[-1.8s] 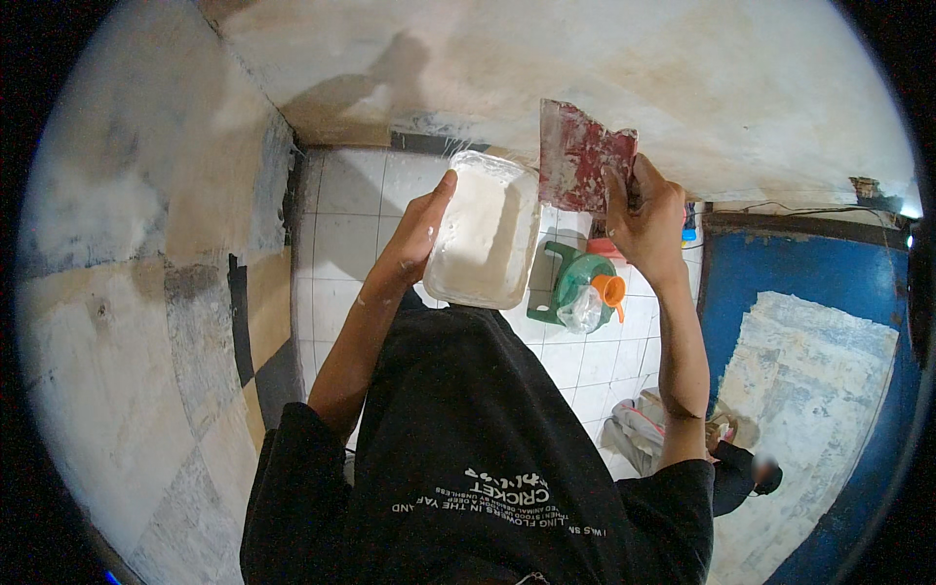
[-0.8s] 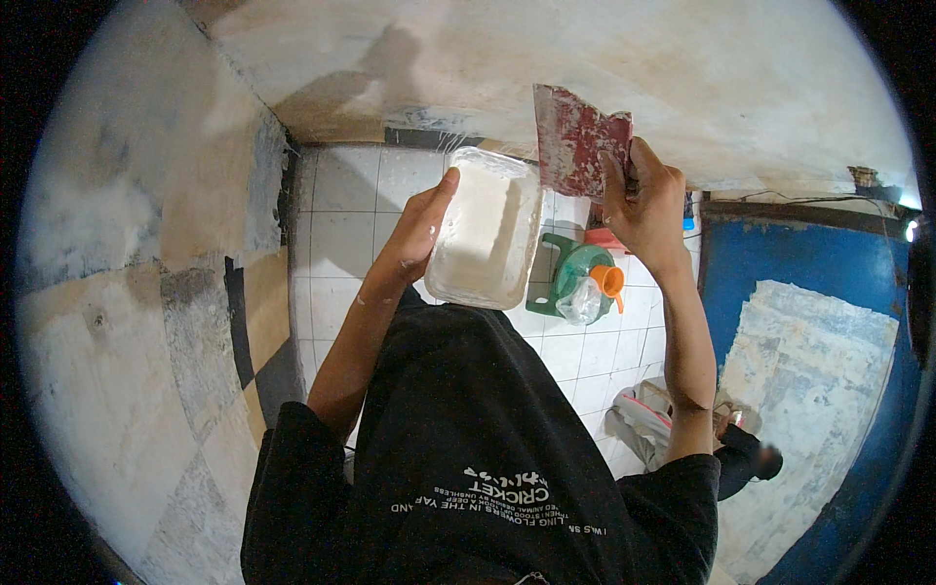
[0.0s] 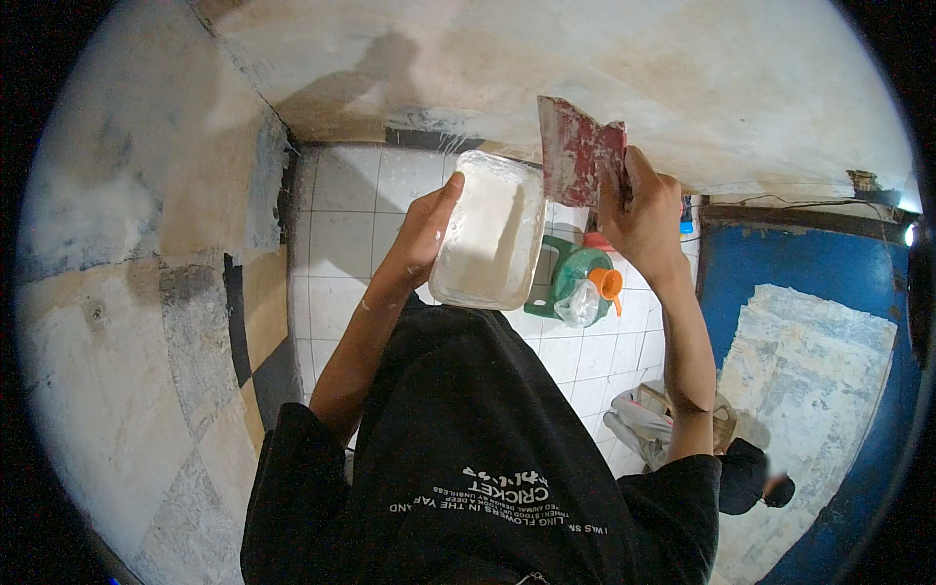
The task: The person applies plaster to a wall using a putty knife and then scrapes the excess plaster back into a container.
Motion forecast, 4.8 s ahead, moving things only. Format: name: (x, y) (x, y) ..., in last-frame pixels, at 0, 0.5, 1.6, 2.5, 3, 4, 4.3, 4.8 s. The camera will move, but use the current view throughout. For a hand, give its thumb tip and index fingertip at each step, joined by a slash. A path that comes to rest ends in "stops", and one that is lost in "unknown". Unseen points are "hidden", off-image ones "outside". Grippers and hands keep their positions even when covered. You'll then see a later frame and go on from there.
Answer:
red putty knife: (581, 155) (580, 186) (569, 167) (561, 248) (561, 244) (546, 252) (530, 249) (546, 269)
left hand: (457, 179)/(487, 195) (454, 177)/(486, 199) (461, 182)/(487, 200) (453, 185)/(478, 195) (453, 186)/(477, 195) (442, 195)/(461, 200) (446, 198)/(464, 207) (446, 185)/(479, 198)
right hand: (608, 171)/(620, 181) (606, 199)/(617, 212) (598, 184)/(603, 187) (584, 264)/(596, 266) (583, 265)/(590, 267) (562, 266)/(561, 262) (557, 263)/(553, 254) (580, 288)/(577, 266)

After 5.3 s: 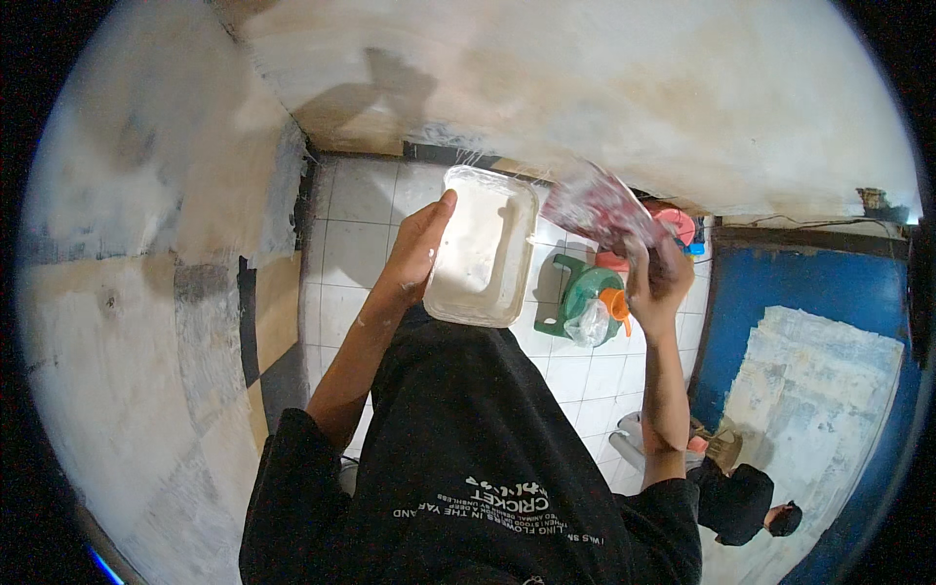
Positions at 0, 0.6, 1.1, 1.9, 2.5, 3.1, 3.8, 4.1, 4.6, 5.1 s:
red putty knife: (601, 209) (552, 220) (528, 231) (510, 227) (503, 244) (500, 231) (494, 243) (522, 229) (491, 244) (483, 244)
left hand: (450, 193)/(475, 208) (449, 208)/(493, 212) (451, 211)/(499, 203) (443, 218)/(479, 202) stops
right hand: (634, 243)/(634, 233) (575, 253)/(582, 255) (549, 257)/(560, 266) (521, 245)/(525, 202) (528, 244)/(526, 216) (513, 244)/(520, 207) (514, 245)/(515, 218) (534, 241)/(541, 208) (500, 253)/(507, 221) (503, 252)/(509, 218)

